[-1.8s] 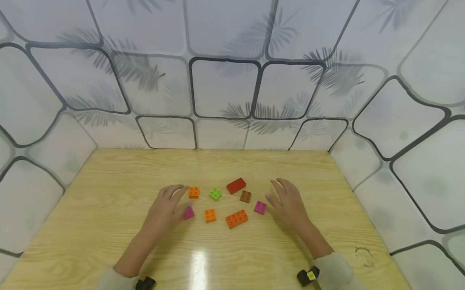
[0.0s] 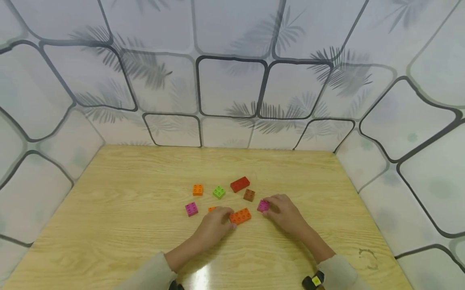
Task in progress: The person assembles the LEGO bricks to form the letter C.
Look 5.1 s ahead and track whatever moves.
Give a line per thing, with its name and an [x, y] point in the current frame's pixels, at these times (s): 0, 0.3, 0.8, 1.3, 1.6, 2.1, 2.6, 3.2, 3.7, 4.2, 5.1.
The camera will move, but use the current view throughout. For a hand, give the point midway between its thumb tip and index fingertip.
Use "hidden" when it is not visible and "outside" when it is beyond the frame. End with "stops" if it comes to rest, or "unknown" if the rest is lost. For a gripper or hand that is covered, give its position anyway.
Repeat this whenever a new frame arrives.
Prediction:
magenta square LEGO brick: [263, 206] [263, 206] [260, 208] [256, 214] [253, 216] stops
left hand: [235, 219] [235, 219] [235, 218] [235, 218] [235, 218] [235, 218] [235, 218] [235, 218] [232, 214] [218, 208] [220, 213]
right hand: [263, 207] [262, 207] [260, 210] [255, 215] [252, 217] [251, 217] [250, 218] stops

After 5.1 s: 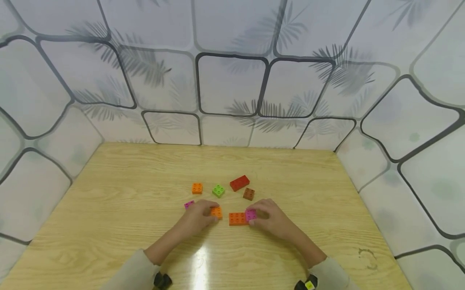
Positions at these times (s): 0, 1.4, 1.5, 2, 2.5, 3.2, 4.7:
orange square LEGO brick: [217, 213] [229, 215] stops
left hand: [219, 212] [232, 214] [232, 214] [232, 215] [232, 213] [208, 202] [198, 204]

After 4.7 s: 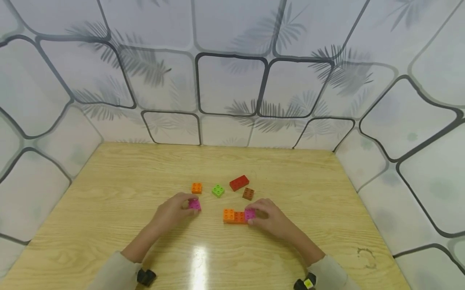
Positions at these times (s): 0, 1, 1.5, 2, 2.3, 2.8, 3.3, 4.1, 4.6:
magenta square LEGO brick: [195, 205] [225, 209] [228, 210] stops
left hand: [198, 204] [229, 210] [232, 210] [232, 211] [232, 211] [232, 210] [224, 207] [196, 185] [199, 185]

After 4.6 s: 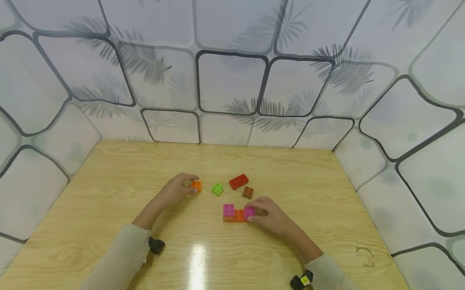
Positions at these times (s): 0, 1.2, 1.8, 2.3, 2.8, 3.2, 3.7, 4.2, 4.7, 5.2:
orange square LEGO brick: [197, 186] [197, 188] [202, 187] [216, 193] [226, 201] [228, 205] stops
left hand: [199, 184] [199, 187] [204, 187] [218, 193] [229, 202] [231, 205] [232, 206] [232, 207] [232, 206] [219, 191]

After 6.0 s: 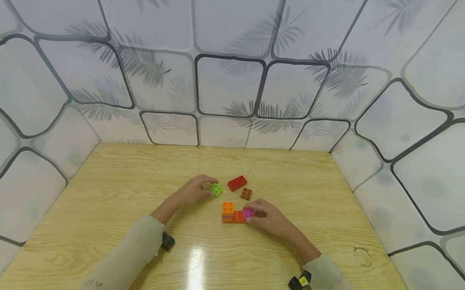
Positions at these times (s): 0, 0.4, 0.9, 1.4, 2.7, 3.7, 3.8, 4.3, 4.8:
lime green square LEGO brick: [217, 190] [217, 191] [217, 192] [218, 190] [229, 203] [228, 205] [229, 205] [229, 204] [225, 203]
left hand: [216, 188] [218, 189] [218, 191] [220, 190] [231, 204] [230, 204] [230, 204] [231, 205] [226, 203]

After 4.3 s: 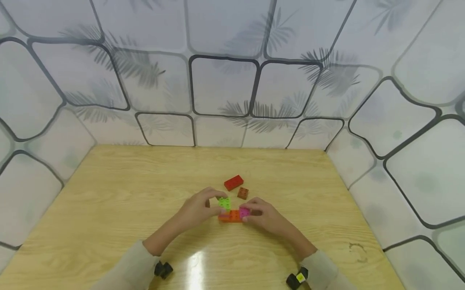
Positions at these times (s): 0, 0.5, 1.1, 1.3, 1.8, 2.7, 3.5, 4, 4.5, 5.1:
long red LEGO brick: [234, 183] [234, 183] [234, 183] [234, 183] [234, 183] [233, 181] [238, 180] [239, 184] [238, 192] [232, 197]
right hand: [241, 213] [236, 212] [246, 187] [246, 180] [239, 177] [236, 179] [240, 178] [241, 183] [241, 193] [237, 202]

